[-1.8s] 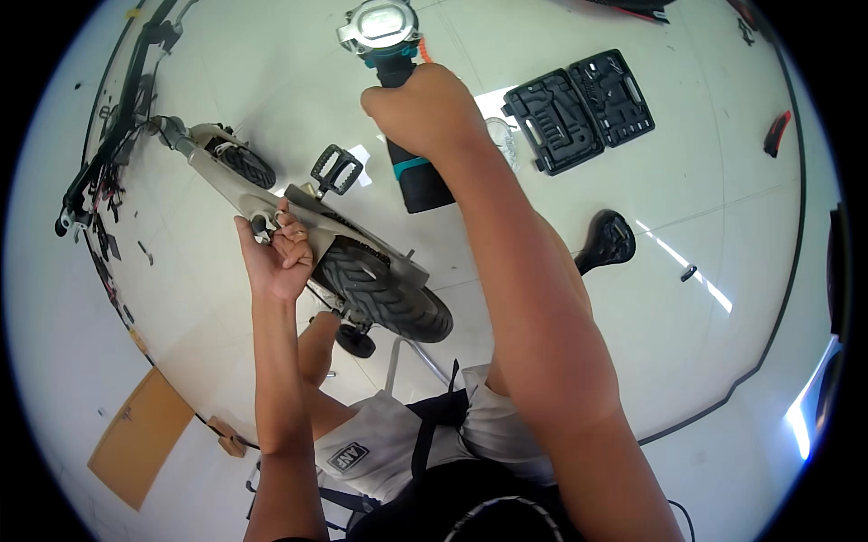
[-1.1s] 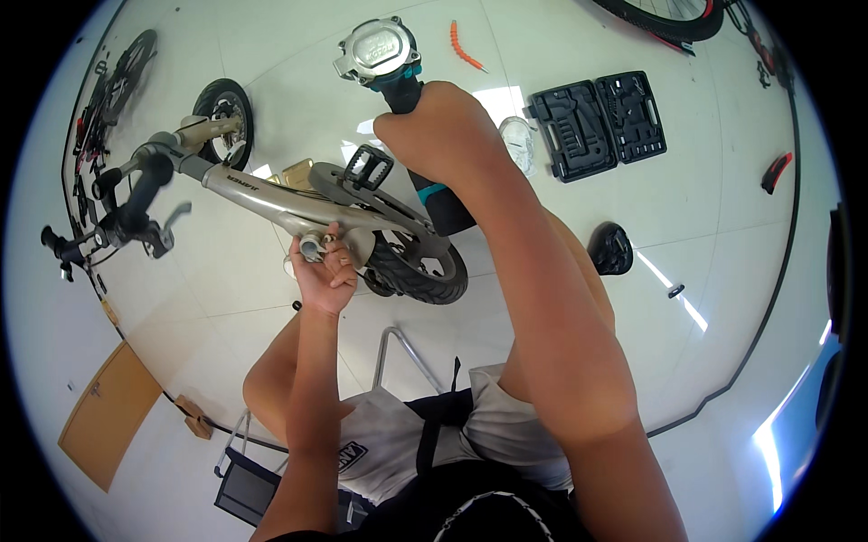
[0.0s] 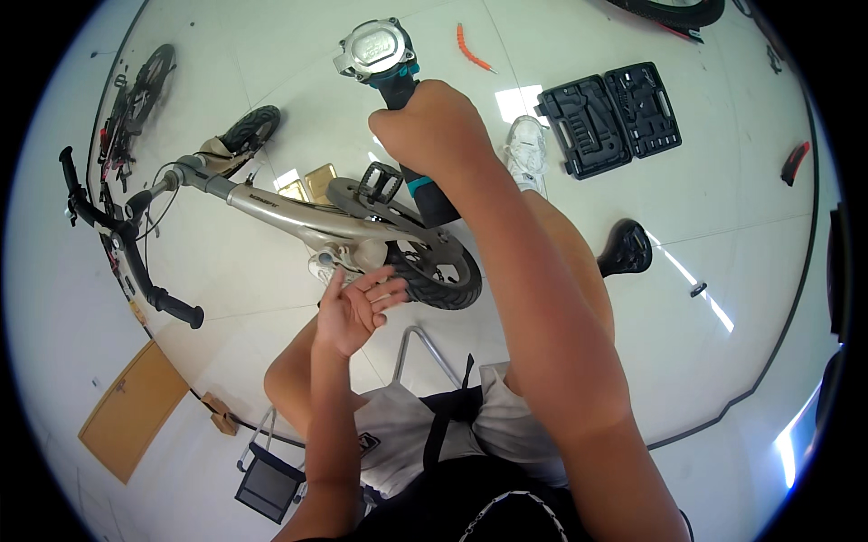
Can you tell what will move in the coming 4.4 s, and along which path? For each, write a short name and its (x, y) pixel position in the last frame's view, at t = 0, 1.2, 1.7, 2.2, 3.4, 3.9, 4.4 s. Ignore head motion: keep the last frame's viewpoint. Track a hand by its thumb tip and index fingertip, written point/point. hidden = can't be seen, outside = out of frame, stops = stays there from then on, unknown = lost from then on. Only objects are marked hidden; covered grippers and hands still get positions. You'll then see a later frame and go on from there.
teal and black cordless drill: (399, 95) (373, 110) (398, 98) (390, 101) (384, 164) (446, 296) (460, 288)
small champagne-colored bicycle: (323, 228) (311, 218) (321, 221) (298, 210) (287, 228) (291, 247) (307, 273)
gray translucent chain guard: (391, 217) (387, 217) (390, 212) (381, 181) (355, 222) (339, 232) (320, 253)
left hand: (340, 264)/(383, 262) (406, 175)/(396, 158) (357, 170)/(351, 159) (308, 152)/(300, 143) (303, 230)/(298, 210) (293, 222)/(294, 199) (264, 237)/(276, 226)
right hand: (397, 128)/(409, 130) (374, 142)/(390, 142) (389, 127)/(411, 133) (384, 132)/(405, 138) (385, 198)/(399, 192) (439, 319)/(438, 301) (453, 306)/(453, 295)

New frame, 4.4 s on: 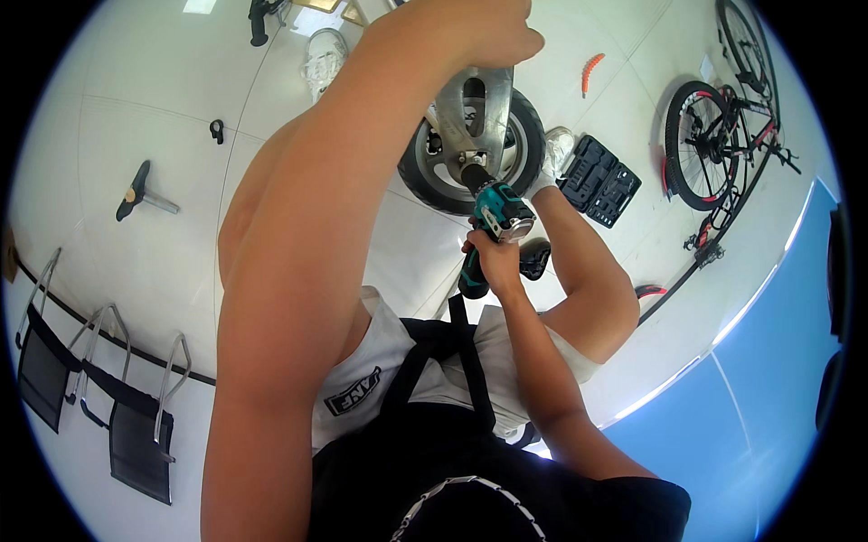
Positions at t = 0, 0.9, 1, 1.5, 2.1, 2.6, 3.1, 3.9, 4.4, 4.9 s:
teal and black cordless drill: (494, 225) (495, 224) (493, 221) (485, 212) (501, 196) (512, 199) (513, 208) (516, 202) (624, 136) (665, 152)
small champagne-colored bicycle: (434, 95) (450, 119) (445, 116) (468, 131) (467, 127) (391, 50) (387, 51) (393, 44) (407, 43) (407, 43)
gray translucent chain guard: (477, 95) (485, 110) (483, 107) (492, 118) (489, 114) hidden hidden (489, 128) (479, 91) (479, 91)
left hand: (535, 36)/(510, 30) (537, 38)/(517, 31) (537, 37)/(518, 29) (536, 41)/(521, 38) (537, 51)/(509, 42) (533, 24)/(515, 24) (533, 7)/(524, 11) (534, 32)/(512, 32) (436, 130)/(436, 119) (436, 152)/(432, 141)
right hand: (473, 235)/(473, 224) (470, 236)/(473, 226) (470, 235)/(472, 226) (466, 229)/(478, 224) (480, 212)/(483, 220) (489, 214)/(490, 211) (487, 221)/(485, 219) (501, 229)/(500, 218) (599, 144)/(589, 149) (656, 155)/(640, 150)

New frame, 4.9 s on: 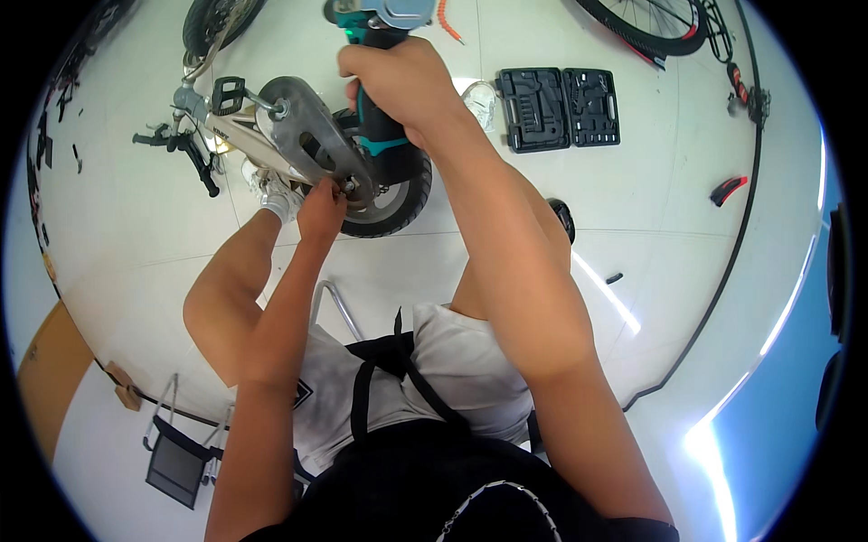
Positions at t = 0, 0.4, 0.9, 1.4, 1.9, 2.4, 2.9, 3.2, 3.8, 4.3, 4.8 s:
teal and black cordless drill: (376, 47) (378, 36) (368, 50) (354, 86) (386, 70) (408, 66) (393, 73) (390, 75) (391, 73) (390, 74) (378, 71)
small champagne-colored bicycle: (264, 149) (264, 149) (264, 149) (264, 149) (264, 149) (254, 145) (254, 143) (255, 142) (258, 144) (257, 146) (242, 142)
left hand: (340, 197)/(334, 190) (337, 191)/(325, 192) (163, 221)/(169, 233) (213, 280)/(209, 280) (239, 125)/(254, 110) (267, 123)/(270, 113) (278, 130)/(283, 118) (276, 129)/(282, 116) (275, 128)/(281, 115) (276, 128)/(281, 116) (289, 133)/(289, 118)
right hand: (349, 70)/(352, 79) (354, 58)/(353, 75) (339, 77)/(347, 85) (340, 113)/(352, 129) (369, 100)/(378, 107) (384, 87)/(412, 89) (375, 100)/(409, 94) (374, 102)/(408, 97) (376, 101)/(409, 96) (373, 101)/(408, 96) (380, 97)/(398, 82)

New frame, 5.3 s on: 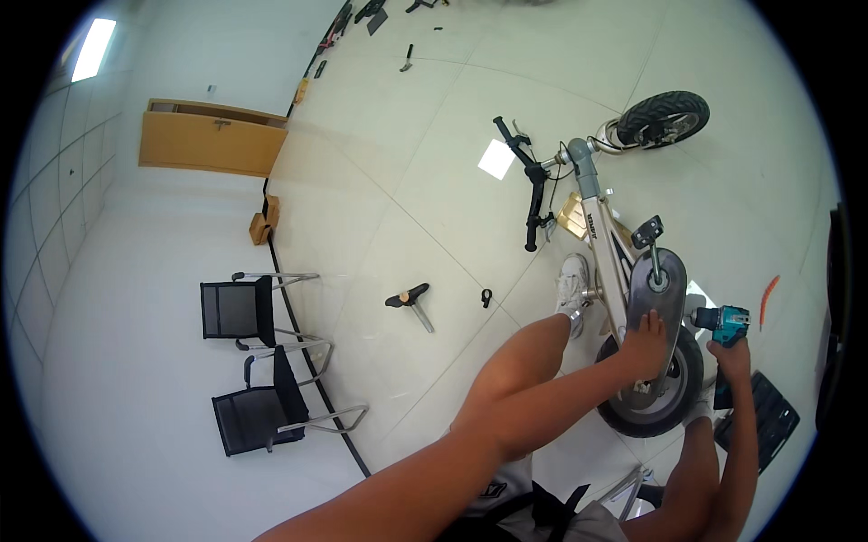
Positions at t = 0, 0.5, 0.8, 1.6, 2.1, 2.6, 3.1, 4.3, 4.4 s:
teal and black cordless drill: (727, 333) (727, 332) (728, 331) (729, 331) (728, 331) (731, 331) (731, 329) (784, 375) (788, 377)
left hand: (648, 361)/(656, 319) (651, 365)/(660, 320) (648, 365)/(657, 319) (653, 365)/(661, 317) (652, 368)/(659, 319) (653, 368)/(660, 319) (653, 367)/(661, 318) (665, 315)/(669, 303) (667, 315)/(671, 304)
right hand: (712, 344)/(727, 341) (716, 344)/(723, 344) (718, 343)/(725, 342) (715, 349)/(728, 344) (716, 348)/(731, 342) (723, 347)/(733, 338) (723, 345)/(735, 338) (768, 367)/(763, 370) (773, 371)/(766, 373)

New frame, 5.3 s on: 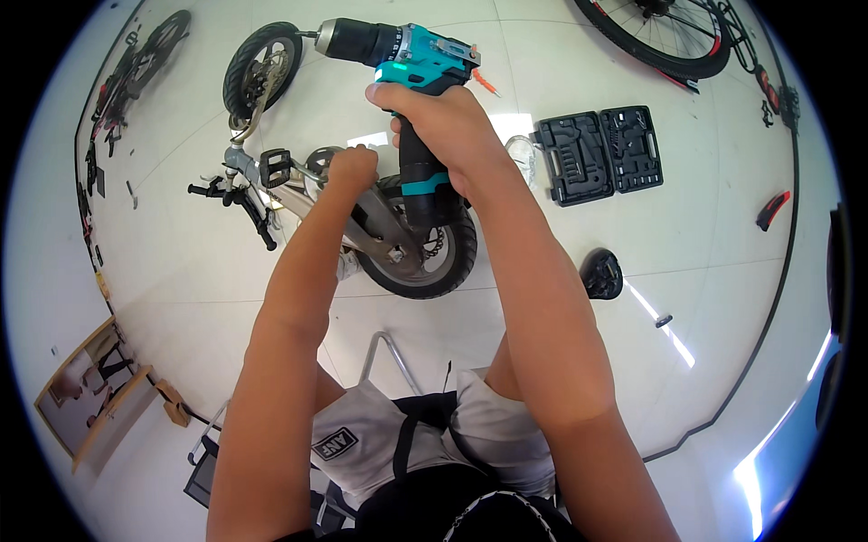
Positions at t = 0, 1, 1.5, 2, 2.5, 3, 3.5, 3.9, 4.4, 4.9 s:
teal and black cordless drill: (418, 79) (417, 90) (398, 95) (416, 89) (422, 87) (424, 81) (425, 79) (422, 82) (434, 73) (432, 76)
gray translucent chain guard: (369, 217) (369, 217) (369, 217) (365, 209) (359, 214) (347, 217) (360, 213) (346, 205) (320, 242) (341, 236)
left hand: (370, 173)/(366, 166) (255, 288)/(253, 297) (305, 242)/(301, 245) (387, 250)/(398, 256) (372, 264)/(388, 268) (342, 271)/(357, 280) (377, 264)/(392, 270) (334, 250)/(351, 259) (303, 293)/(319, 296) (341, 265)/(347, 259)
right hand: (378, 99)/(389, 111) (378, 102)/(398, 108) (362, 112)/(389, 116) (376, 103)/(395, 111) (380, 105)/(395, 112) (379, 102)/(396, 107) (377, 101)/(394, 106) (376, 107)/(389, 110) (392, 96)/(406, 105) (394, 101)/(409, 112)

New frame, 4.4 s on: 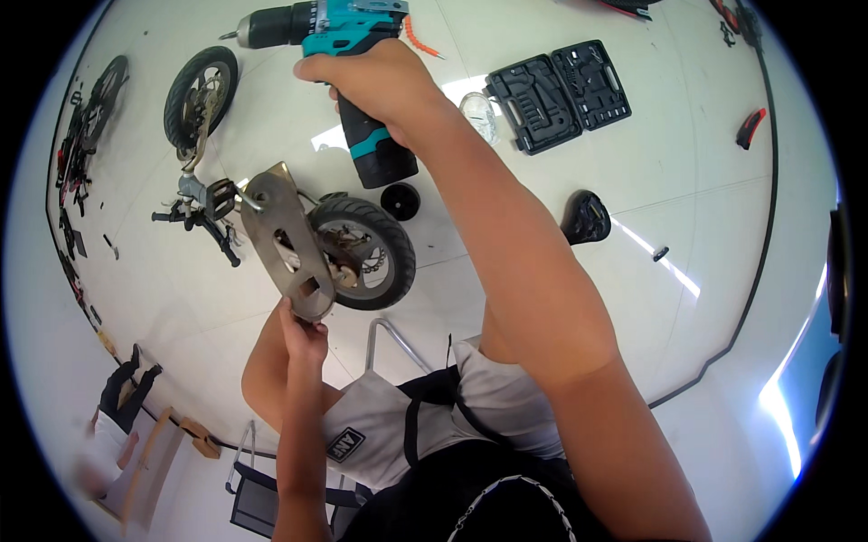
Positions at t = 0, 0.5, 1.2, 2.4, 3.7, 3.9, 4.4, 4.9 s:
teal and black cordless drill: (349, 43) (348, 47) (318, 75) (328, 68) (299, 92) (298, 97) (295, 101) (289, 104)
small champagne-colored bicycle: (264, 224) (264, 224) (264, 235) (263, 236) (268, 237) (269, 222) (205, 263) (270, 220)
gray translucent chain guard: (289, 244) (301, 228) (305, 238) (307, 235) (293, 240) (293, 232) (177, 319) (300, 235)
left hand: (284, 298)/(301, 297) (313, 262)/(318, 254) (326, 207)/(322, 202) (282, 168)/(277, 178) (265, 226)/(273, 226) (283, 216)/(288, 214) (194, 252)/(229, 233) (279, 203)/(295, 203)
right hand: (308, 78)/(328, 84) (313, 82)/(334, 89) (289, 111)/(312, 116) (299, 99)/(320, 107) (275, 120)/(302, 125) (270, 117)/(296, 115) (275, 120)/(298, 121) (269, 124)/(296, 125)

